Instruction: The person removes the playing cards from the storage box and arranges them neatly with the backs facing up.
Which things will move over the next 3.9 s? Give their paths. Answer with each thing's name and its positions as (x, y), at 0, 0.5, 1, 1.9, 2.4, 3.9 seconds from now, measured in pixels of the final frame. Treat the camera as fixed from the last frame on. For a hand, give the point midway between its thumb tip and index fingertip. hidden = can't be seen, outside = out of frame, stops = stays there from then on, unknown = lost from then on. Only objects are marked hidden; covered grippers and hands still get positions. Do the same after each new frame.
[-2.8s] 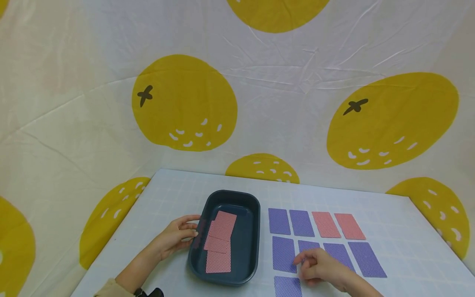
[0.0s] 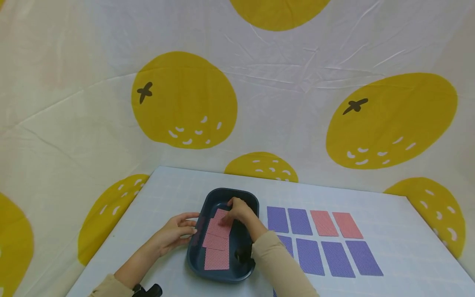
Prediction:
red-backed playing card: (220, 223) (221, 221) (221, 221) (220, 213) (223, 212) (243, 221)
right hand: (223, 216) (223, 221) (225, 219) (224, 207) (227, 205) (248, 211)

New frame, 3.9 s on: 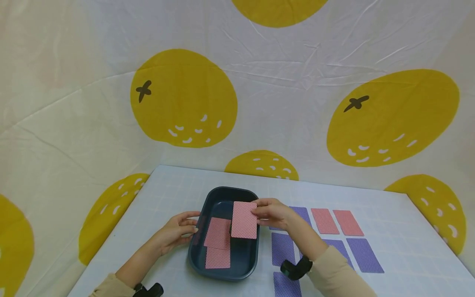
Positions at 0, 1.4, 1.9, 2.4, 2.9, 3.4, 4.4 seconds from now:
red-backed playing card: (244, 219) (289, 240) (309, 254) (314, 274) (321, 284) (319, 287) (318, 288)
right hand: (249, 210) (295, 230) (314, 241) (323, 261) (326, 275) (324, 284) (321, 262)

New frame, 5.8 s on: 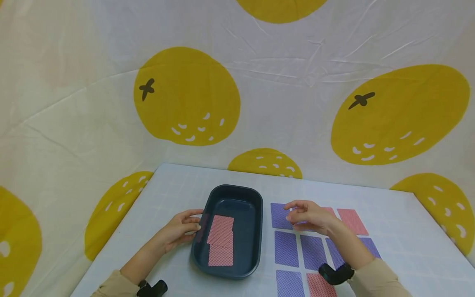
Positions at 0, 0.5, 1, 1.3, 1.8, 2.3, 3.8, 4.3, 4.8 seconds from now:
red-backed playing card: (220, 231) (220, 231) (220, 231) (220, 231) (220, 231) (220, 231) (221, 224) (220, 217) (225, 209)
right hand: (286, 216) (265, 205) (248, 202) (240, 201) (228, 205) (223, 218) (224, 219) (224, 210) (229, 203)

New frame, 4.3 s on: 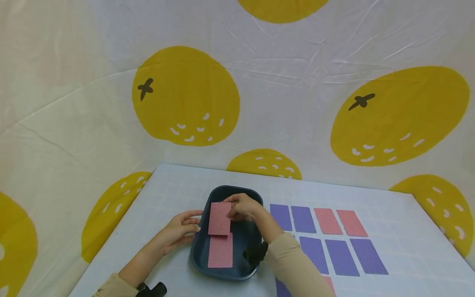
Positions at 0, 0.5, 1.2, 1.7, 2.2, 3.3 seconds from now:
red-backed playing card: (220, 219) (225, 211) (231, 204) (242, 205) (253, 210) (298, 230)
right hand: (223, 211) (228, 205) (237, 198) (249, 197) (258, 202) (304, 222)

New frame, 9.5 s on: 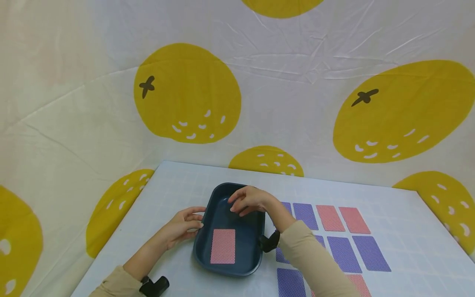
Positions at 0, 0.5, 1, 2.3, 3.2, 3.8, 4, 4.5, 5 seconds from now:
red-backed playing card: (223, 246) (223, 246) (223, 246) (224, 235) (222, 231) (224, 226) (226, 225) (235, 218) (244, 215)
right hand: (229, 208) (219, 221) (221, 239) (223, 230) (220, 222) (222, 217) (224, 215) (233, 209) (243, 206)

